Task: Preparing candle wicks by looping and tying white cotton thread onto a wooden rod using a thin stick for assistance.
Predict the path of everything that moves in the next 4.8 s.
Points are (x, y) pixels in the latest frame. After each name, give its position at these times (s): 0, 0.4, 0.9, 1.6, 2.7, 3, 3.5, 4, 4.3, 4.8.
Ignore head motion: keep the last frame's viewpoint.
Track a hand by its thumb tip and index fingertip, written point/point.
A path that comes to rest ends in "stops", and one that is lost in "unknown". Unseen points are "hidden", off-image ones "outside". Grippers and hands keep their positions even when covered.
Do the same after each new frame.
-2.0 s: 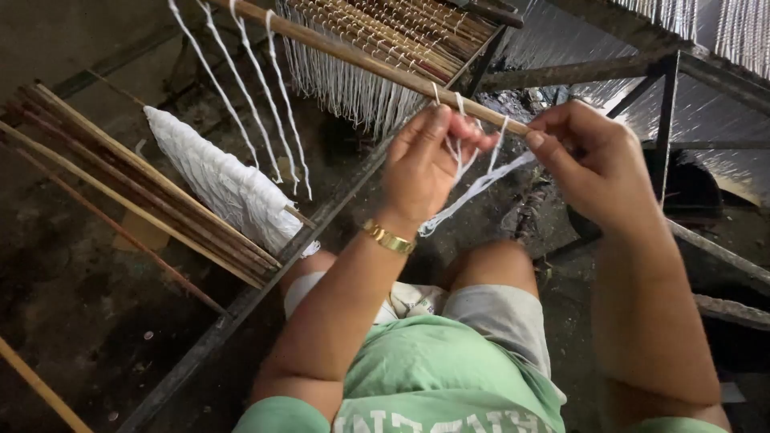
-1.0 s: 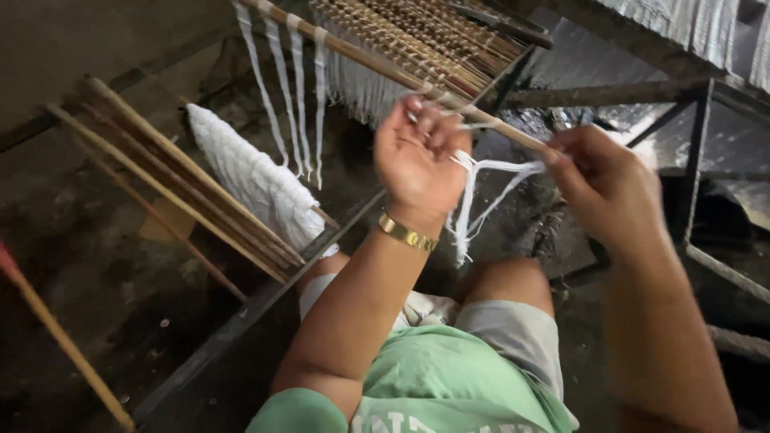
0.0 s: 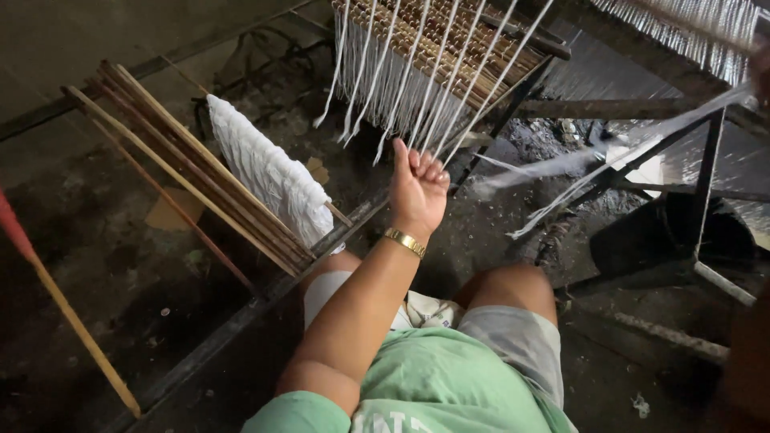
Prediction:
wooden rod with spaced wicks: (674, 22) (610, 63) (452, 74) (457, 75) (449, 77) (442, 77) (409, 65) (410, 66) (441, 49) (384, 68)
small bunch of white wick strands: (614, 162) (623, 197) (600, 168) (573, 178) (500, 195) (498, 197) (511, 172) (471, 159) (459, 184) hidden
left hand: (394, 140)/(415, 165) (587, 123)/(599, 113) (602, 184)/(589, 174) (575, 183)/(573, 181) (516, 136)/(525, 143) (526, 135)/(513, 133) (493, 125)/(510, 148) (408, 95)/(423, 84) (408, 101)/(429, 142) (427, 222)/(431, 234)
right hand: (686, 103)/(680, 108) (695, 102)/(713, 87) (652, 134)/(631, 136) (624, 152)/(596, 148) (573, 163)/(586, 149) (577, 158)/(583, 149) (564, 158)/(556, 132) (575, 160)/(574, 151) (618, 120)/(613, 121) outside

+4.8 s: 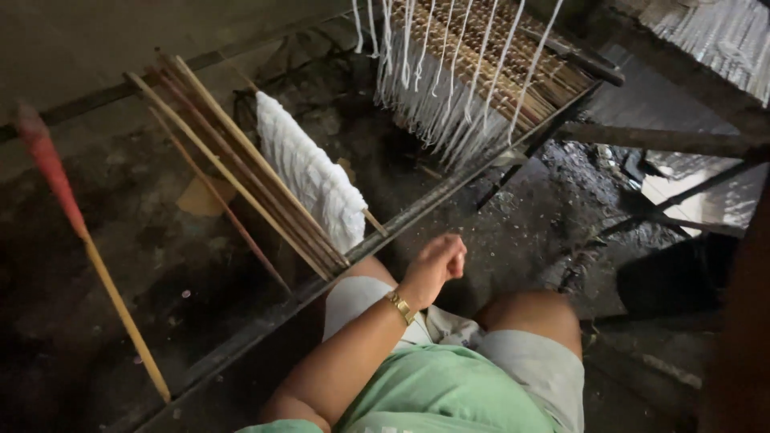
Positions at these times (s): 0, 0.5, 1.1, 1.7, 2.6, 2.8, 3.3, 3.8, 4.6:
wooden rod with spaced wicks: (432, 82) (388, 91) (388, 119) stops
stick densely loaded with white wicks: (309, 162) (309, 162) (309, 162) (301, 126) (599, 269) (588, 264) (573, 277) (570, 280) (567, 288)
small bunch of white wick strands: hidden hidden hidden hidden hidden hidden (454, 224) (459, 220) (419, 255)
left hand: (458, 239)/(460, 252) (439, 283)/(440, 286) (432, 280)/(434, 283) (448, 345)/(448, 343) (504, 228)/(502, 225) (474, 218)/(485, 209) (473, 237)/(478, 223) (465, 232)/(466, 240) (408, 209)/(407, 215)
right hand: (684, 20)/(670, 29) (461, 155)/(453, 141) (436, 174)/(437, 163) (370, 178)/(367, 160) (711, 308)/(729, 300) (697, 309)/(717, 301) (685, 326)/(706, 317) (683, 327)/(699, 320) (689, 337)/(703, 325)

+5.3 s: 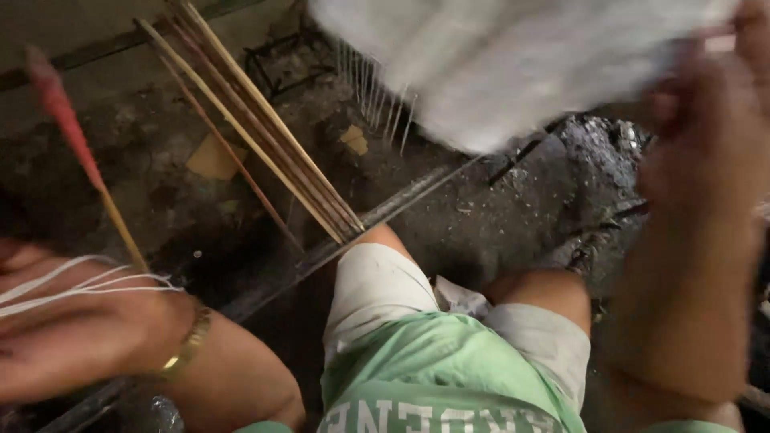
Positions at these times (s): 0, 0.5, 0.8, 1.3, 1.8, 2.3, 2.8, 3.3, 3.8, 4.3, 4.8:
wooden rod with spaced wicks: (407, 71) (407, 71) (407, 71) (407, 71) (418, 76) (453, 56) (587, 6) outside outside outside outside
stick densely loaded with white wicks: (529, 48) (309, 123) stops
small bunch of white wick strands: (322, 222) (202, 228) (331, 150) (501, 146) (459, 188) (460, 177) (567, 138) (657, 141) (620, 141) (676, 90) (609, 148)
right hand: (680, 43)/(701, 45) (370, 180)/(360, 154) (362, 192)/(354, 168) (505, 134)/(509, 131) (510, 149)/(516, 152) (507, 132)/(504, 127) (647, 89)/(657, 78) (738, 65)/(755, 36) (709, 72)/(736, 57) (701, 83)/(701, 70) (681, 82)/(677, 88)

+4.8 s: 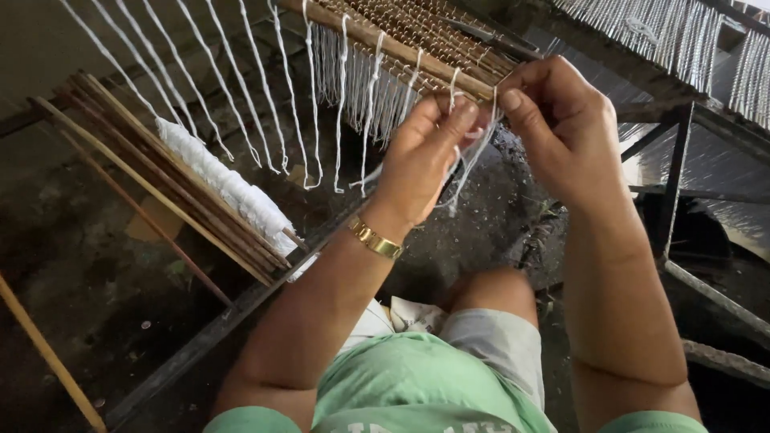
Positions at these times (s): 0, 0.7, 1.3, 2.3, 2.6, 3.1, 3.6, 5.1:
wooden rod with spaced wicks: (379, 41) (371, 40) (378, 14) (372, 61) (375, 59) (378, 57) (378, 56) hidden
stick densely loaded with white wicks: (225, 183) (225, 183) (225, 183) (225, 183) (225, 183) (225, 183) (225, 183) (510, 76)
small bunch of white wick strands: (469, 156) (461, 174) (439, 157) hidden hidden hidden hidden hidden
left hand: (467, 112)/(470, 110) (419, 93)/(439, 109) (404, 101)/(424, 133) (381, 273)/(382, 281) (376, 275)/(378, 281) (374, 272)/(376, 277) (372, 269)/(374, 273) (308, 115)/(313, 111)
right hand: (502, 95)/(505, 99) (515, 114)/(484, 84) (510, 76)/(490, 54) (430, 110)/(423, 98) (435, 117)/(427, 100) (440, 108)/(434, 101) (443, 109)/(440, 97) (660, 105)/(684, 82)

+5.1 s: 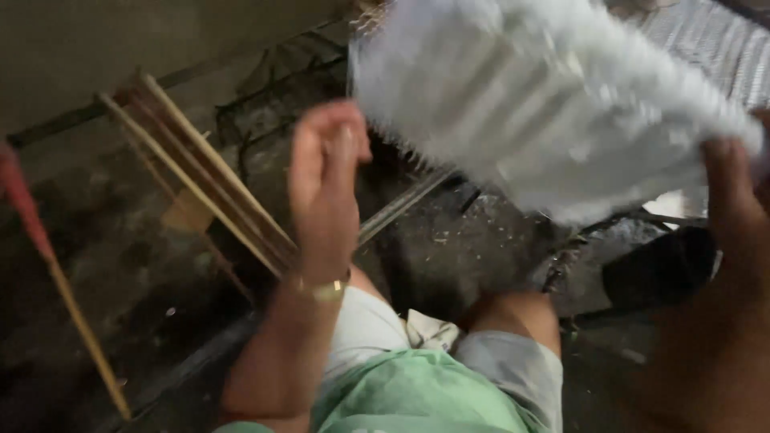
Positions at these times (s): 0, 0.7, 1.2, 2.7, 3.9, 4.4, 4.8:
stick densely loaded with white wicks: (553, 102) (561, 277) (532, 270) (540, 243) (274, 180) stops
thick bundle of white wicks: hidden hidden hidden (266, 200) (55, 311) (120, 289) (299, 231)
pale thin wooden stick: hidden hidden hidden hidden (233, 170) (229, 160) (475, 140)
left hand: (353, 134)/(357, 129) (499, 229)/(497, 189) (468, 210)/(467, 200) (171, 165)/(168, 161) outside outside/(3, 260) (283, 196)/(273, 186)
right hand: (714, 142)/(743, 120) (674, 320)/(690, 312) (654, 309)/(671, 299) (635, 258)/(646, 256) (327, 224)/(319, 197) (290, 236)/(284, 207) (438, 179)/(432, 161)

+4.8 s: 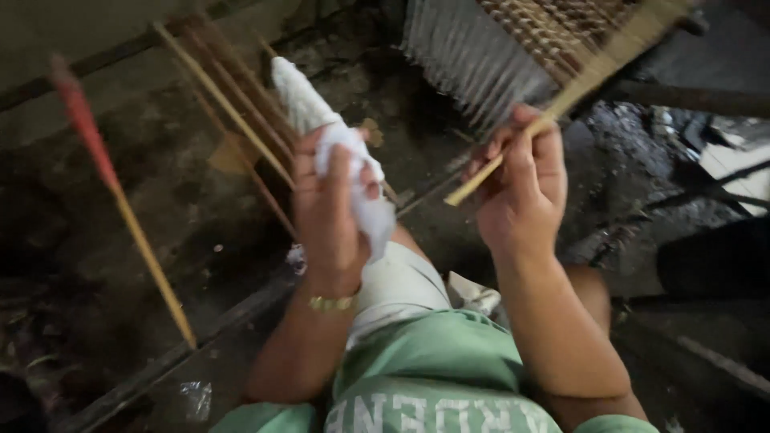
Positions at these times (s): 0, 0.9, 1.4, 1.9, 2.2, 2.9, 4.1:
thick bundle of white wicks: (359, 186) (493, 196) (504, 198) (520, 201) (519, 197) (512, 198) (493, 206)
pale thin wooden stick: (571, 94) (683, 308) (687, 325) (649, 270) (620, 263) (629, 259) (638, 268)
left hand: (344, 147)/(333, 135) (480, 160)/(483, 141) (496, 171)/(493, 143) (521, 196)/(502, 158) (542, 209)/(521, 153) (516, 182)/(490, 149) (477, 154)/(485, 151)
right hand: (522, 138)/(516, 117) (564, 203)/(582, 215) (547, 209)/(570, 213) (569, 210)/(571, 210) (552, 206)/(568, 205) (545, 197)/(563, 198) (539, 202)/(548, 203)

